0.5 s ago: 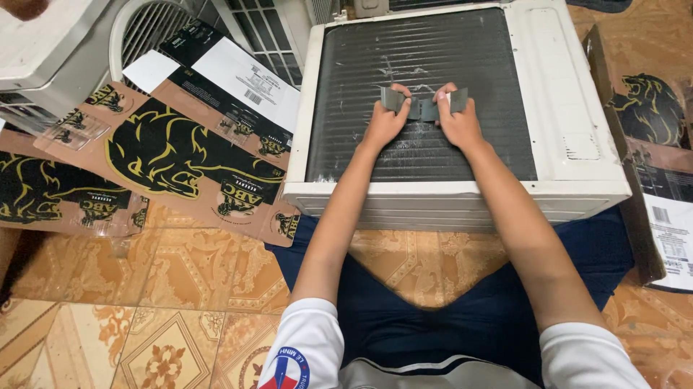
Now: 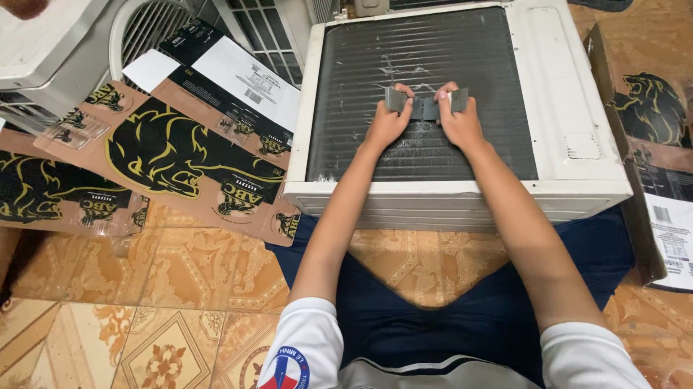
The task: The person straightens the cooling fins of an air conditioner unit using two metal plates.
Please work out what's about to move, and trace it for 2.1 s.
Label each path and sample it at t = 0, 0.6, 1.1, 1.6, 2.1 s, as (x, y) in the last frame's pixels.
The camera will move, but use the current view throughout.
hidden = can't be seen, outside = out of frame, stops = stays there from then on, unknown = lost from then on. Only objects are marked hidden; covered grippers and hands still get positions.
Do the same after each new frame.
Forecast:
gray bent metal plate: (401, 103) (404, 103) (411, 99) stops

